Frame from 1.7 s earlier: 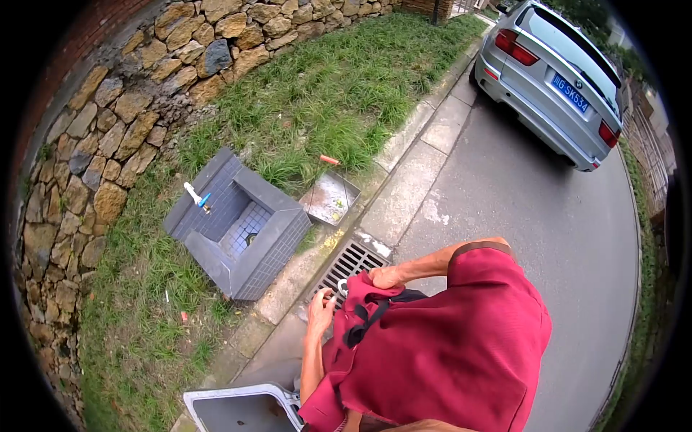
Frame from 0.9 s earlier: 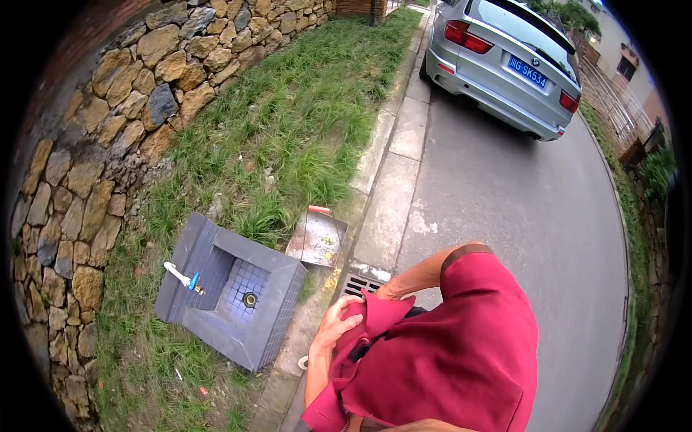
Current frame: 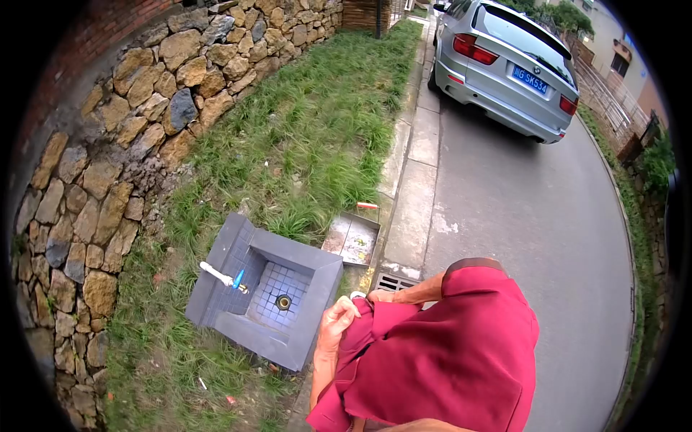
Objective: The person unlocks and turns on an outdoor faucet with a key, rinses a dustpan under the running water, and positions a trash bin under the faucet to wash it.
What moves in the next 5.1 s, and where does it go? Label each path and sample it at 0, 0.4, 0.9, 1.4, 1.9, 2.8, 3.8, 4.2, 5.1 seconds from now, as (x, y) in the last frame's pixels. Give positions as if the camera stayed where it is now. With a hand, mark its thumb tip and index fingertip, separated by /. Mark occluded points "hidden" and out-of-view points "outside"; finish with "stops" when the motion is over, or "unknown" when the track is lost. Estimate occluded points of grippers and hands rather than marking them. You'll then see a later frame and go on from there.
bunch of keys on a red lanyard: hidden hidden hidden hidden hidden (357, 283) (305, 279) (276, 269) (254, 360)
left hand: (355, 313)/(356, 318) (351, 299)/(353, 305) (336, 310)/(341, 316) (330, 310)/(335, 315) (321, 309)/(326, 315) (345, 301)/(348, 304) (311, 289)/(309, 276) (276, 274)/(271, 270) (266, 368)/(250, 368)
right hand: (379, 319)/(369, 322) (375, 316)/(366, 319) (375, 309)/(365, 313) (376, 297)/(374, 304) (357, 291)/(350, 289) (358, 274)/(354, 274) (340, 293)/(337, 295) (310, 263)/(304, 263) (261, 355)/(257, 357)

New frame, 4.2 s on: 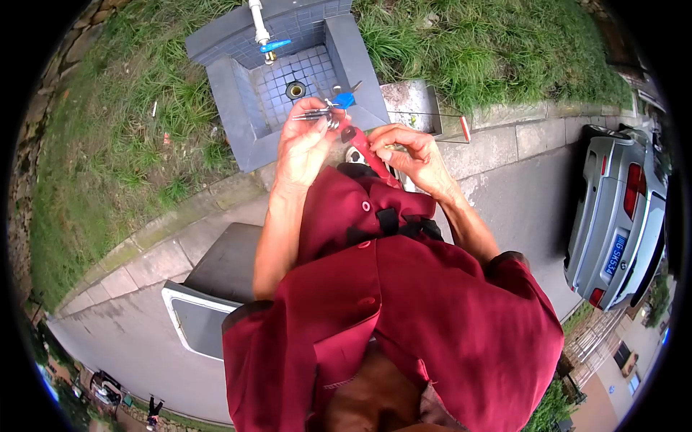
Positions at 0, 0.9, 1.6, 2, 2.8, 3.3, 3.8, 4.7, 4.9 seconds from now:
bunch of keys on a red lanyard: (333, 112) (197, 205) (197, 166) (204, 180) (207, 187) (216, 197) (239, 213) (321, 105) (331, 90)
left hand: (326, 120)/(325, 105) (205, 227)/(185, 214) (191, 201)/(183, 188) (193, 196)/(182, 177) (175, 223)/(172, 216) (206, 209)/(205, 193) (226, 223)/(228, 217) (295, 85)/(292, 84) (306, 72)/(304, 73)
right hand: (380, 155)/(373, 146) (210, 203)/(203, 199) (207, 166)/(203, 161) (216, 184)/(211, 181) (208, 179)/(193, 175) (205, 193)/(198, 178) (223, 211)/(218, 206) (314, 90)/(305, 104) (325, 75)/(313, 90)

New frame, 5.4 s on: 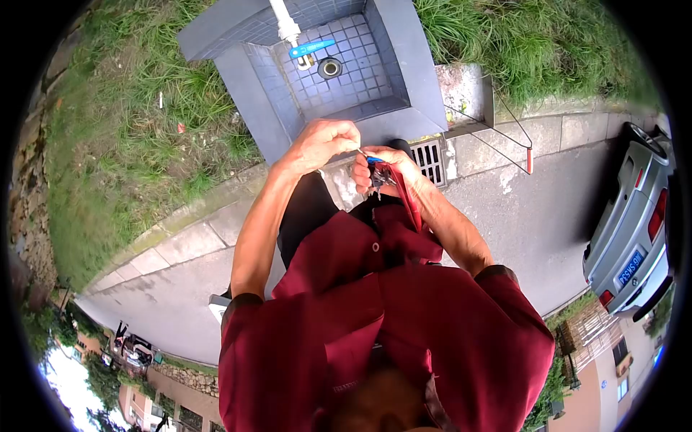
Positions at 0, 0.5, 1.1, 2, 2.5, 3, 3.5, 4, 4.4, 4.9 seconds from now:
bunch of keys on a red lanyard: (378, 173) (336, 105) (318, 88) (318, 87) (314, 83) (313, 87) (316, 82) (316, 78) (322, 84) (334, 115)
left hand: (354, 143)/(353, 145) (297, 57)/(276, 42) (311, 60)/(308, 45) (313, 60)/(308, 47) (310, 61)/(305, 52) (311, 59)/(307, 49) (309, 57)/(307, 50) (309, 60)/(304, 49) (312, 63)/(307, 51) (319, 66)/(310, 66)
right hand: (372, 148)/(367, 163) (333, 84)/(330, 90) (318, 73)/(314, 80) (320, 71)/(316, 77) (320, 68)/(311, 74) (324, 71)/(315, 70) (321, 70)/(315, 75) (322, 65)/(314, 72) (325, 69)/(318, 77) (336, 104)/(331, 111)

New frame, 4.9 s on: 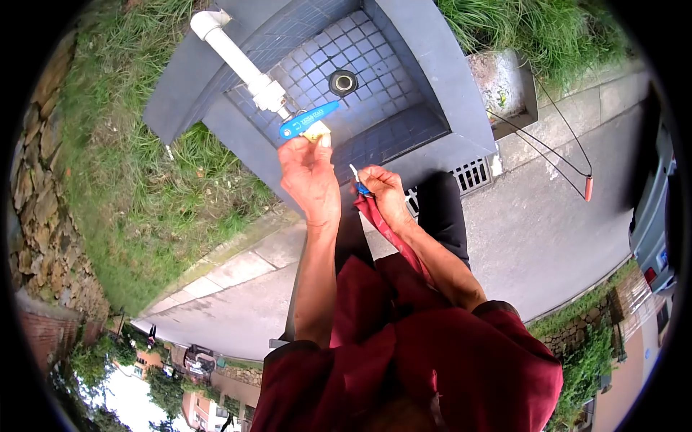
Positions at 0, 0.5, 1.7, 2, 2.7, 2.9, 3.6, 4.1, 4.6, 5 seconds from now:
bunch of keys on a red lanyard: (362, 190) (477, 205) (484, 211) (502, 210) hidden hidden (479, 356) hidden hidden hidden
small brass padlock: (317, 132) (319, 139) (310, 134) (344, 120) (405, 408) (434, 389) hidden hidden hidden hidden
blue faucet lever handle: (308, 120) (308, 120) (308, 120) (308, 120) (308, 120) (308, 120) (308, 120) (308, 120) (295, 133) (284, 117)
left hand: (325, 139)/(313, 140) (325, 133)/(317, 141) (316, 130)/(311, 129) (345, 130)/(335, 130) (416, 409)/(409, 406) (439, 392)/(442, 386) (450, 373)/(446, 368) (442, 365)/(442, 361) (452, 357)/(453, 353) (429, 363)/(428, 361)
right hand: (362, 173)/(356, 185) (478, 188)/(470, 198) (493, 187)/(480, 206) (507, 201)/(497, 196) (497, 267)/(498, 262) (479, 293)/(480, 287) (482, 355)/(485, 348) (464, 363)/(462, 353) (304, 134)/(298, 92) (285, 111)/(313, 103)

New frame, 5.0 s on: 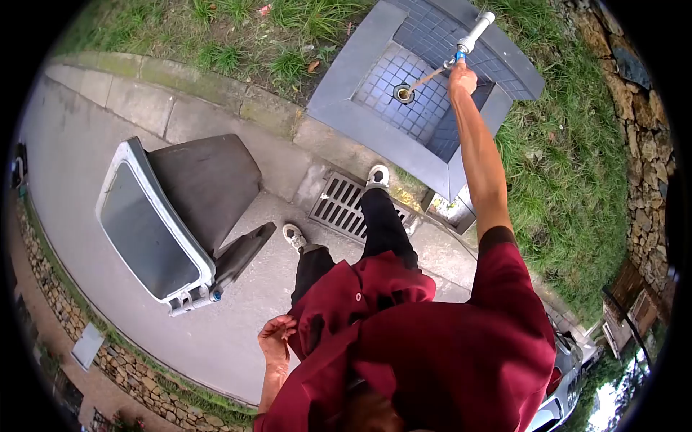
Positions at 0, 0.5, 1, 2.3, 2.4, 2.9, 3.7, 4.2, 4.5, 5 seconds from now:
gray wheeled trash bin: (173, 216) (173, 216) (173, 216) (173, 216) (173, 216) (173, 216) (173, 216) (173, 216) (164, 227) (154, 276)
metal dustpan with long red-grip handle: (452, 211) (452, 211) (452, 211) (449, 180) (441, 156) (428, 134) (424, 141) (411, 162) (410, 172) (416, 174)
left hand: (283, 323)/(285, 319) (218, 307)/(218, 302) (256, 329)/(256, 324) (266, 318)/(267, 317) (266, 320)/(266, 318) (279, 334)/(279, 332) (237, 320)/(238, 318) (215, 280)/(207, 270) (221, 262)/(215, 251) (271, 217)/(273, 209)
right hand: (460, 57)/(455, 71) (377, 250)/(373, 246) (492, 254)/(504, 261) (574, 271)/(578, 248) (570, 228)/(574, 207) (567, 103)/(561, 109) (546, 125)/(543, 114) (548, 134)/(542, 108) (530, 166)/(532, 166) (511, 219)/(510, 210)

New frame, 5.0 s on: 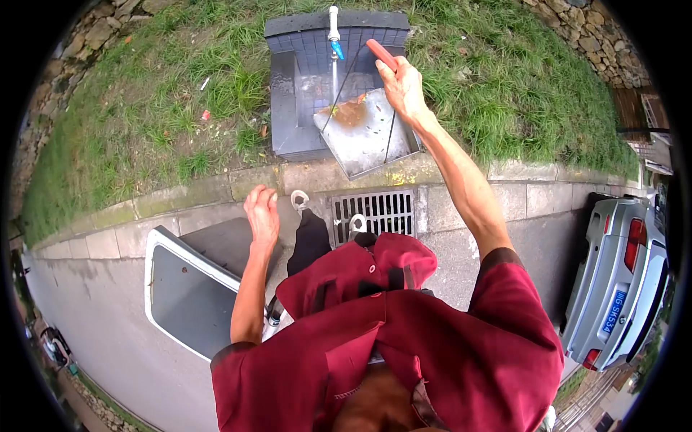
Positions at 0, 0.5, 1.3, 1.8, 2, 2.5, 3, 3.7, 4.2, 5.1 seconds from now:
metal dustpan with long red-grip handle: (365, 132) (347, 68) (336, 35) (330, 29) (331, 29) (335, 31) (329, 42) (331, 47) (327, 21) (320, 40)
left hand: (274, 199)/(272, 192) (339, 66)/(352, 53) (361, 63)/(350, 59) (356, 65)/(349, 60) (356, 66)/(348, 60) (359, 65)/(349, 60) (359, 65)/(348, 60) (358, 65)/(349, 59) (351, 63)/(344, 58) (324, 43)/(325, 54)
right hand: (377, 63)/(385, 67) (370, 63)/(380, 69) (367, 10)/(363, 20) (360, 3)/(357, 12) (365, 7)/(366, 15) (360, 25)/(369, 35) (359, 51)/(367, 54) (349, 56)/(355, 53) outside/(360, 7) outside

